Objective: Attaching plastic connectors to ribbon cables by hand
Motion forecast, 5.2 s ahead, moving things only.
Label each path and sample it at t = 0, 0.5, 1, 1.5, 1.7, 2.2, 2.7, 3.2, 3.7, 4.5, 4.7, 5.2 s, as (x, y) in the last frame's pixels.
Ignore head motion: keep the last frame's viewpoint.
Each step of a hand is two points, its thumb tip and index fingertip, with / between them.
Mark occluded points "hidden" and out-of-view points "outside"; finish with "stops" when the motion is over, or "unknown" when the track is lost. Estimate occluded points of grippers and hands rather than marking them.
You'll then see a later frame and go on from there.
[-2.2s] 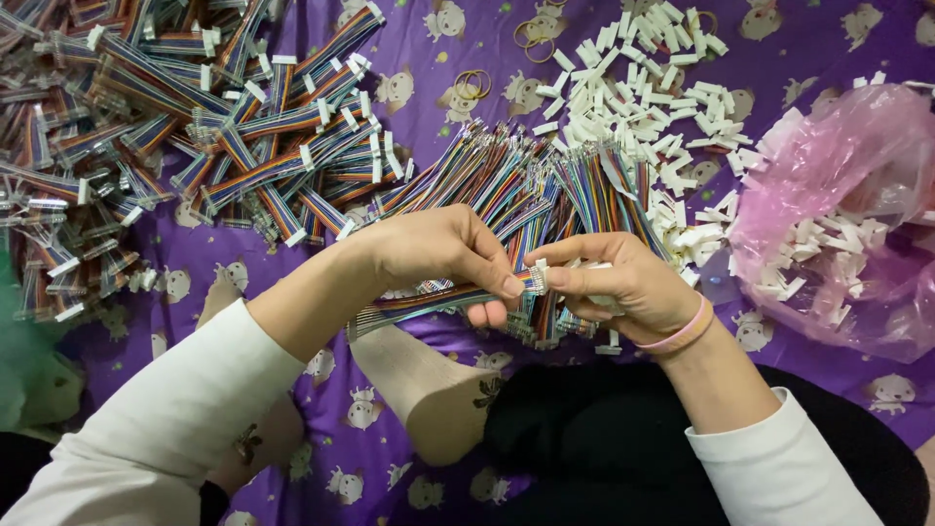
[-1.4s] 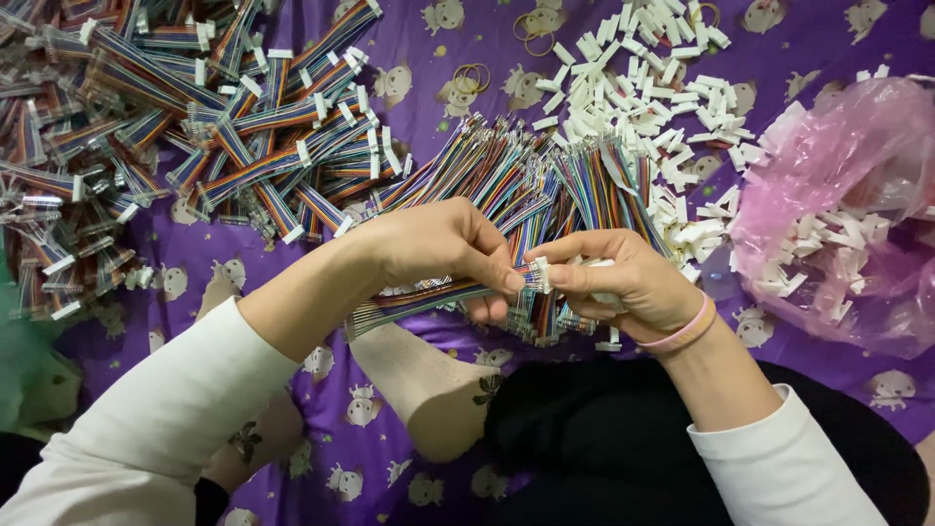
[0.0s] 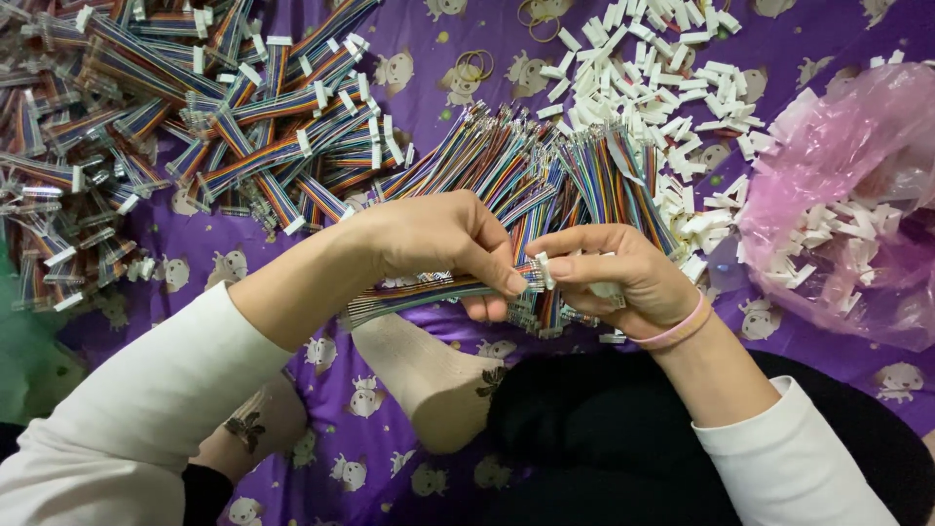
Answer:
rainbow ribbon cable: (438, 291) (442, 294) (439, 287) (437, 292) (435, 295) (436, 294) (435, 282) (441, 278) (441, 278) (449, 275) stops
handful of white connectors: (605, 289) (611, 291) (596, 273) (592, 266) (585, 264) (579, 266) (582, 261) stops
left hand: (520, 297)/(514, 296) (521, 296)/(519, 300) (517, 285)/(513, 289) (519, 291)/(511, 293) (512, 293)/(509, 298) (510, 282)/(506, 293) (513, 275)/(514, 284) (499, 261)/(499, 271) (495, 262)/(499, 277) (524, 263)/(523, 289) (522, 268)/(518, 289) (523, 254)/(506, 275)
right hand: (554, 272)/(535, 249) (557, 280)/(538, 256) (546, 273)/(534, 252) (540, 274)/(533, 258) (536, 273)/(531, 263) (522, 272)/(525, 258) (530, 266)/(531, 256) (537, 272)/(533, 262) (542, 269)/(539, 260) (533, 261)/(535, 250) (535, 261)/(534, 253) (534, 252)/(536, 244)

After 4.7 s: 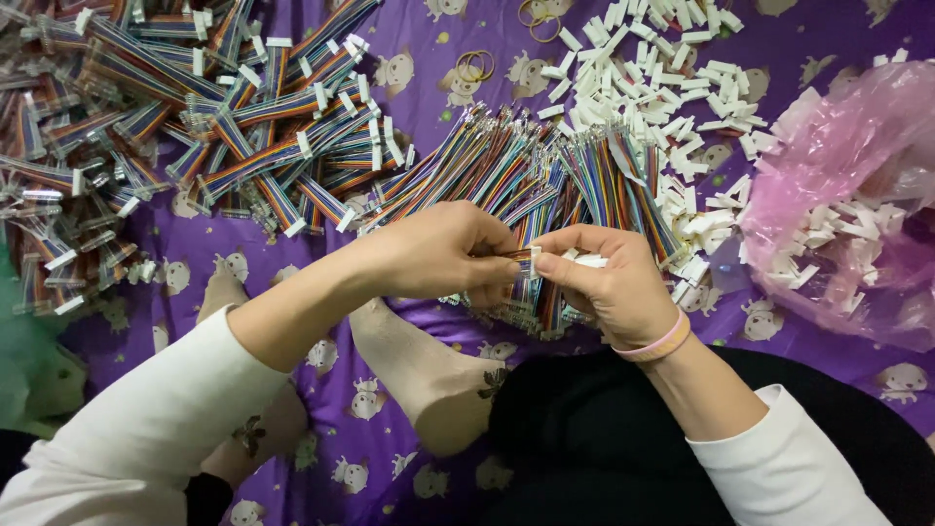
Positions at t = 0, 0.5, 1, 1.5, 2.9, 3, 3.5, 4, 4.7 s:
rainbow ribbon cable: (446, 275) (449, 280) (285, 160) (246, 176) stops
rainbow ribbon cable: hidden hidden (610, 219) (604, 225) (583, 210) (581, 208) (553, 154) (531, 172) (520, 303)
white plastic connector: (535, 260) (537, 257) (432, 216) (312, 169) stops
handful of white connectors: (589, 262) (587, 264) hidden hidden (629, 274) (613, 273) (608, 255) (600, 259) (602, 267)
left hand: (522, 271)/(517, 292) (522, 257)/(506, 278) (375, 130)/(374, 112) (580, 278)/(571, 283) (573, 209)/(580, 207) (576, 189)/(575, 195) (563, 234)/(565, 262) (551, 205)/(557, 215) (576, 262)/(574, 264)
right hand: (534, 264)/(534, 256) (533, 254)/(535, 246) (632, 266)/(655, 285) (605, 277)/(625, 281) (586, 232)/(577, 252) (584, 231)/(574, 268) (552, 251)/(557, 269) (546, 267)/(556, 277) (569, 218)/(564, 226)

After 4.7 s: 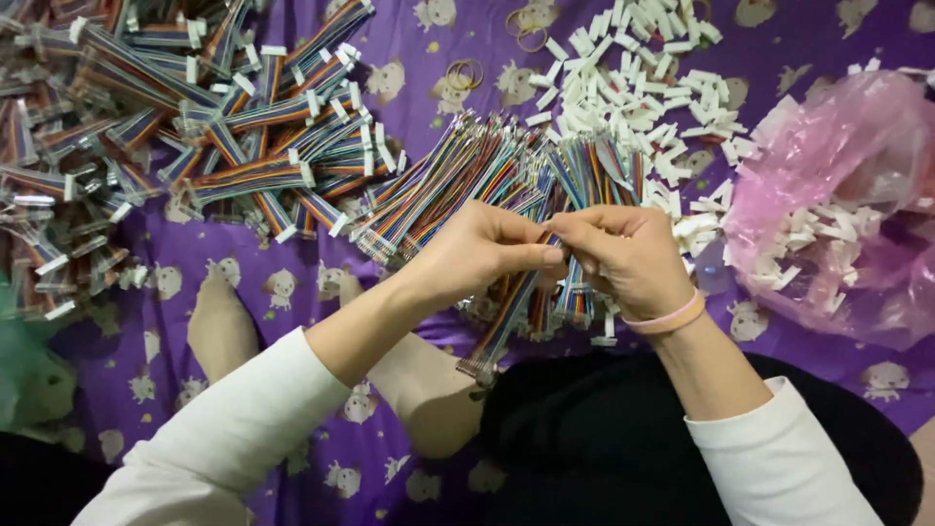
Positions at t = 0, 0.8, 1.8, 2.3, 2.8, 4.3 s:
rainbow ribbon cable: (511, 304) (506, 301) (475, 293) (459, 284) (443, 293) (440, 290)
white plastic connector: hidden hidden (570, 245) (533, 256) (538, 267) (530, 267)
handful of white connectors: (590, 268) (593, 277) (583, 290) (582, 278) (598, 288) (584, 274)
left hand: (564, 262)/(562, 265) (559, 257)/(557, 270) (544, 276)/(547, 282) (527, 274)/(527, 274) (518, 285)/(516, 290) (511, 288)/(505, 292)
right hand: (557, 220)/(553, 228) (555, 223)/(548, 229) (541, 246)/(533, 245) (537, 275)/(522, 253) stops

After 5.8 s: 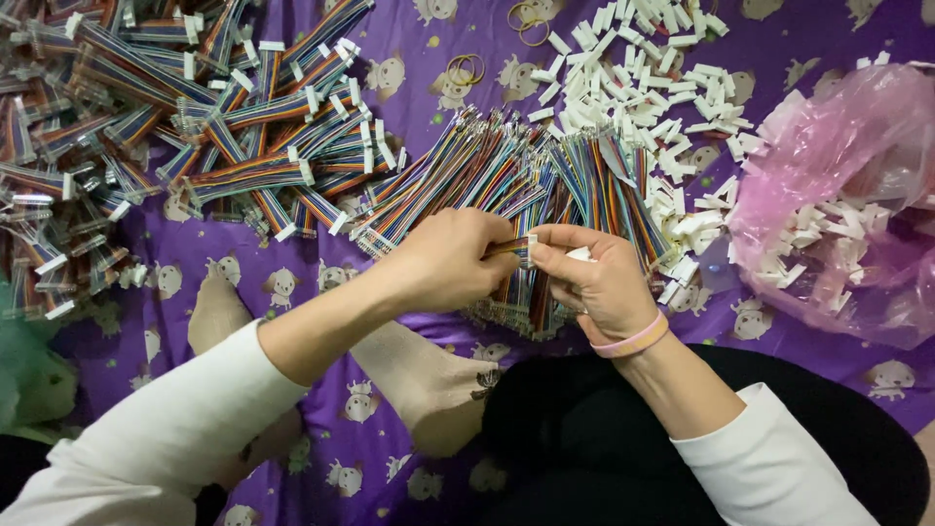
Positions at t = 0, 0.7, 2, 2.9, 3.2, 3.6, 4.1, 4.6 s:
rainbow ribbon cable: (453, 263) (242, 161) stops
rainbow ribbon cable: hidden hidden (505, 285) (507, 298) (507, 302) (503, 297) (489, 309) (486, 268)
white plastic connector: (532, 250) (304, 153) stops
handful of white connectors: (579, 254) (608, 257) hidden hidden hidden hidden hidden (584, 247)
left hand: (517, 257)/(505, 271) (467, 247)/(448, 241) (557, 231)/(552, 249) (561, 263)/(554, 265) (559, 261)/(557, 268) (558, 262)/(557, 269) (548, 268)/(539, 277) (545, 239)/(547, 247)
right hand: (528, 251)/(529, 240) (581, 196)/(558, 207) (569, 200)/(548, 229) (552, 219)/(543, 229) (557, 216)/(553, 238) (558, 216)/(547, 233) (537, 228)/(529, 231) (583, 218)/(563, 213)

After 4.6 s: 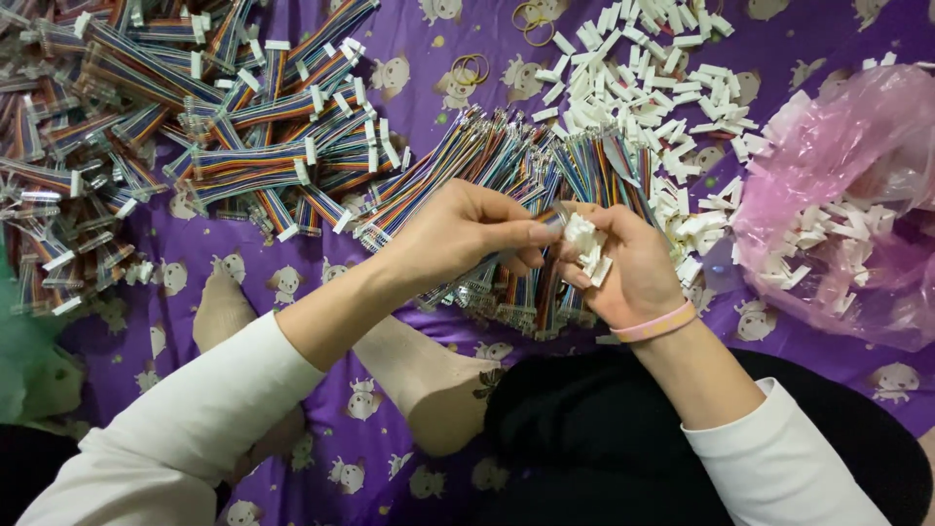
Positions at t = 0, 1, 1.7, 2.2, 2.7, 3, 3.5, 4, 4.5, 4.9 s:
rainbow ribbon cable: (489, 266) (492, 264) (457, 266) (447, 271) (447, 274) (447, 276) (453, 266) (455, 247) (306, 213) (175, 183)
white plastic connector: hidden (575, 223) (554, 246) (549, 247) (542, 249) (543, 247) (539, 247) (543, 238) (372, 185) (205, 133)
handful of white connectors: (587, 245) (598, 270) (609, 268) (608, 268) (597, 247) (594, 243) (590, 246) (591, 241) hidden hidden
left hand: (548, 237)/(550, 245) (555, 245)/(557, 250) (522, 265)/(525, 272) (523, 266)/(520, 272) (519, 267)/(512, 274) (517, 265)/(516, 272) (522, 262)/(519, 273) (525, 250)/(517, 264) (356, 168)/(292, 184) (533, 287)/(499, 275)
right hand: (586, 216)/(567, 212) (562, 235)/(544, 219) (567, 249)/(550, 230) (559, 254)/(545, 237) (550, 252)/(541, 240) (545, 252)/(540, 242) (539, 253)/(538, 238) (543, 242)/(544, 231) (560, 214)/(553, 235) (557, 238)/(563, 269)

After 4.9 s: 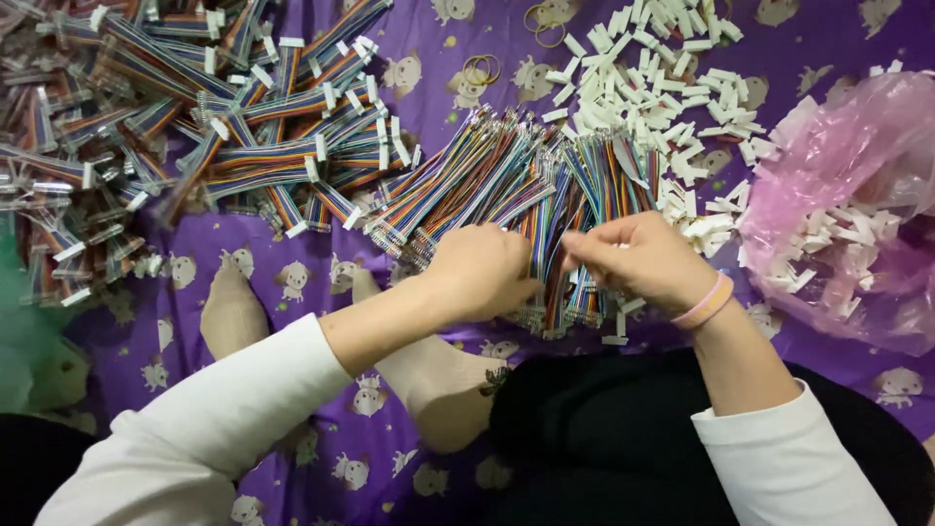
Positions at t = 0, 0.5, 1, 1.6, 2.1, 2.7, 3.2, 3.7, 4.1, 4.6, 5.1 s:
rainbow ribbon cable: (544, 241) (549, 244) (636, 161) (554, 171) (524, 268) (526, 284) (522, 288) (520, 277) (509, 266) (506, 285) (497, 273)
handful of white connectors: hidden hidden (650, 276) (602, 258) (609, 260) (618, 263) (622, 264) (619, 271) (613, 259) (600, 270) (604, 273)
left hand: (541, 285)/(507, 273) (546, 267)/(534, 283) (537, 175)/(556, 179) (573, 221)/(578, 234) (572, 222)/(559, 237) (567, 254)/(562, 257) (580, 259)/(576, 263) (578, 240)/(576, 248) (567, 227)/(567, 230) (566, 269)/(570, 268) (559, 262)/(565, 259)
right hand: (566, 236)/(571, 268) (549, 288)/(557, 305) (598, 254)/(567, 247) (547, 272)/(544, 261) (588, 195)/(560, 216) (574, 201)/(569, 233) (581, 208)/(587, 238) (591, 194)/(591, 251) (594, 184)/(552, 203) (568, 229)/(555, 220) (574, 235)/(553, 238)

